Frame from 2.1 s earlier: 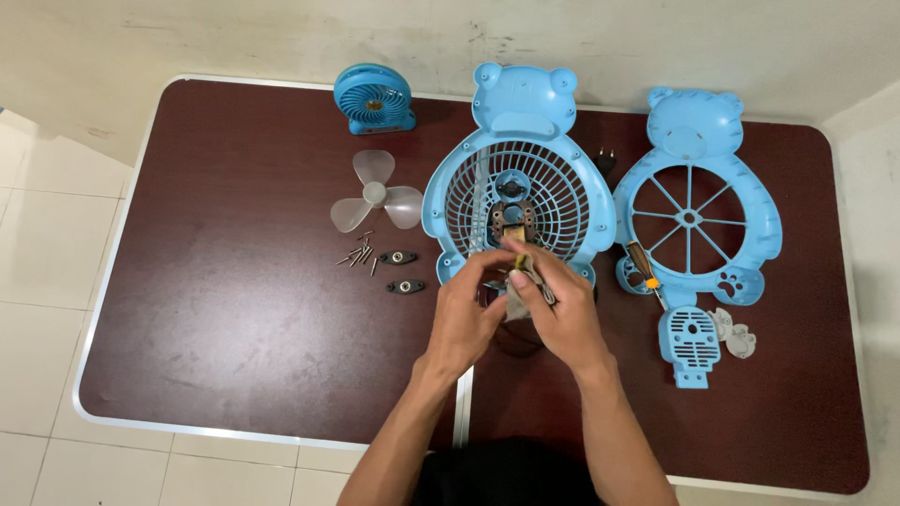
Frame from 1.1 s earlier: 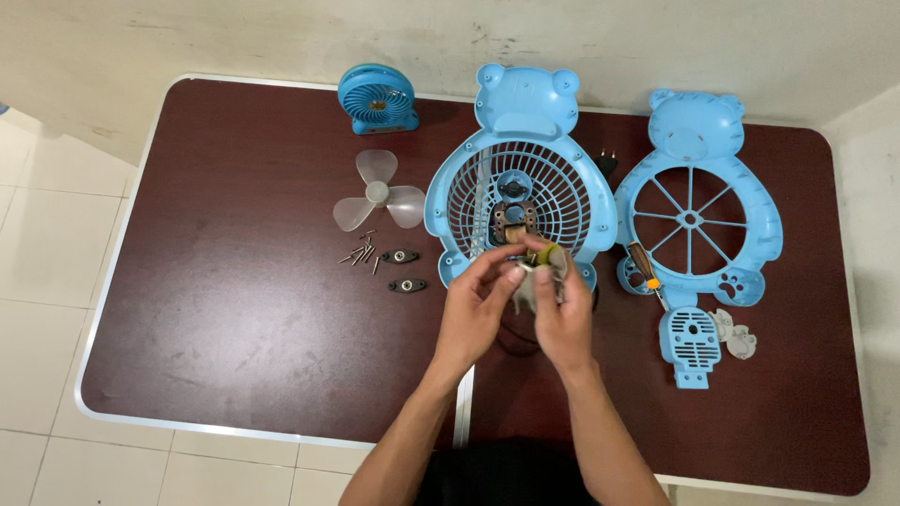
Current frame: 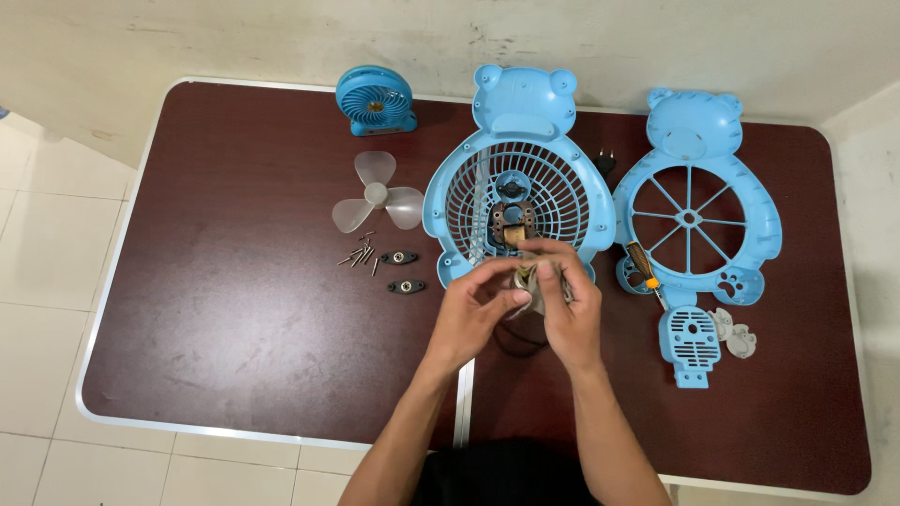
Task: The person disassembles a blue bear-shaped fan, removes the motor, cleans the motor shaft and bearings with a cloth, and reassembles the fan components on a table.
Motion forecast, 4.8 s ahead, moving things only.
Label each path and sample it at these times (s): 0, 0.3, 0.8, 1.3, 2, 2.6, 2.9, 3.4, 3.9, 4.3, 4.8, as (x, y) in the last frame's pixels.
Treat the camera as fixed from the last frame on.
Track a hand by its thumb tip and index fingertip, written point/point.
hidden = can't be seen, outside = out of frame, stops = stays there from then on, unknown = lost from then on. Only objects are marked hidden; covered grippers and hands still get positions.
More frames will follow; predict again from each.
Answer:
metal motor rotor with shaft: (520, 278) (518, 273) (514, 265) (534, 280) (546, 273) (539, 270) (539, 272) (530, 269) (520, 270) (534, 258) (536, 244)
grey cleaning cloth: (540, 285) (546, 290) (537, 290) (536, 308) (552, 304) (627, 290) (605, 315) (596, 313) (614, 309) stops
left hand: (528, 292)/(530, 264) (531, 311)/(528, 274) (517, 274)/(524, 249) (535, 300)/(535, 253) (549, 293)/(547, 257) (550, 288)/(541, 254) (551, 289)/(543, 255) (543, 286)/(530, 254) (517, 289)/(515, 250) (510, 278)/(513, 243) (437, 270)/(439, 258)
right hand: (540, 266)/(526, 266) (534, 273)/(533, 276) (524, 273)/(525, 262) (548, 268)/(540, 267) (563, 266)/(559, 262) (656, 278)/(646, 271) (612, 304)/(620, 297) (604, 284)/(618, 274) (513, 282)/(518, 246) (518, 268)/(520, 239) (518, 246)/(518, 236)

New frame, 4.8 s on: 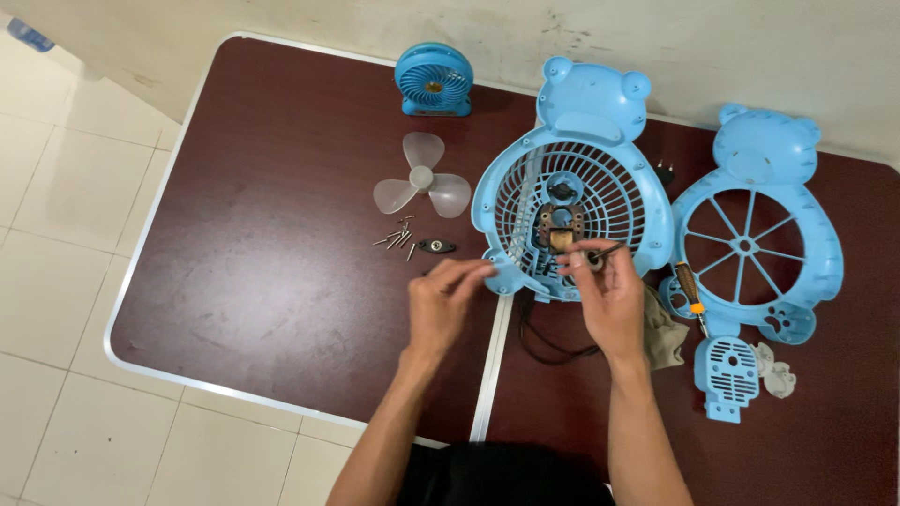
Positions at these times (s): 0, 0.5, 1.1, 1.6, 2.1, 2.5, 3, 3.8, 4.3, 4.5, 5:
metal motor rotor with shaft: (595, 259) (587, 254) (582, 265) (569, 269) (575, 274) (577, 273) (581, 273) (592, 276) (600, 276) (609, 276) (614, 277)
black bearing bracket: (437, 246) (436, 241) (470, 236) (513, 252) (520, 253) (522, 250) (527, 252) (542, 258) (554, 246) (558, 248) (562, 248)
black bearing bracket: (441, 276) (441, 276) hidden hidden hidden (443, 278) (482, 267) (496, 266) (444, 262) (456, 265) (444, 263)
left hand: (484, 270)/(488, 258) (427, 255)/(427, 228) (454, 248)/(465, 243) (488, 254)/(503, 251) (455, 252)/(466, 242) (448, 289)/(447, 270) (477, 264)/(493, 255) (502, 286)/(501, 253) (447, 270)/(440, 251) (457, 273)/(449, 256) (451, 267)/(440, 253)
right hand: (574, 258)/(576, 247) (566, 250)/(571, 244) (557, 253)/(554, 241) (536, 257)/(532, 235) (542, 264)/(542, 245) (544, 259)/(544, 242) (550, 260)/(550, 242) (566, 261)/(564, 246) (574, 260)/(579, 240) (580, 260)/(583, 243) (585, 257)/(586, 243)

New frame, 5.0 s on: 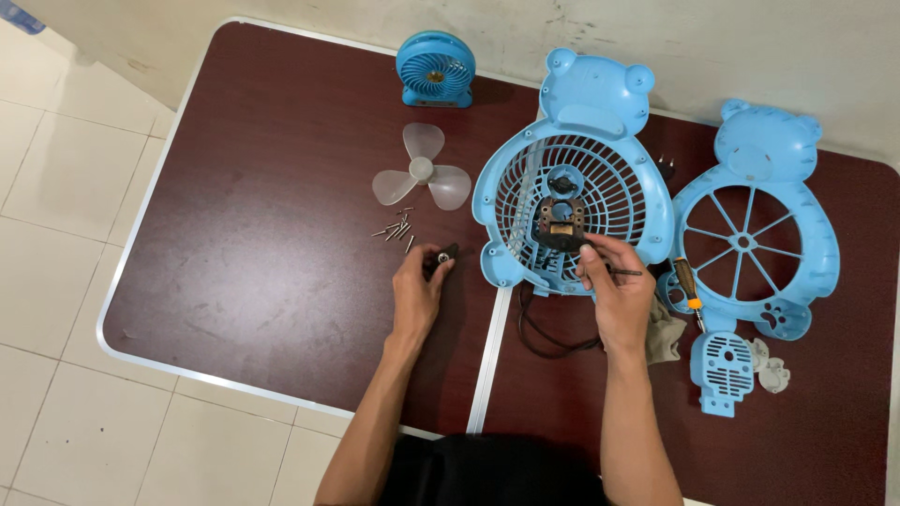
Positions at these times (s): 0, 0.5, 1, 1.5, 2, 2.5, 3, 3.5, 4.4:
metal motor rotor with shaft: (613, 271) (619, 271) (642, 271) (625, 273) (609, 269) hidden hidden hidden (584, 257)
black bearing bracket: (561, 242) (568, 240) (587, 246) (567, 260) (562, 262) (535, 245) (528, 239) (531, 240) (517, 211)
black bearing bracket: (442, 257) (447, 239) (512, 237) (527, 244) (538, 256) (510, 242) (502, 237) (506, 239) (494, 223)
left hand: (449, 261)/(437, 247) (446, 240)/(453, 225) (524, 246)/(531, 204) (540, 258)/(550, 217) (552, 264)/(567, 232) (529, 243)/(540, 227) (522, 238)/(531, 224) (524, 242)/(532, 226) (517, 222)/(514, 204)
right hand: (584, 251)/(585, 237) (592, 248)/(592, 233) (613, 243)/(607, 228) (589, 251)/(590, 236) (570, 253)/(573, 237) (600, 212)/(589, 204) (538, 240)/(587, 199) (542, 242)/(584, 206) (539, 249)/(582, 189)

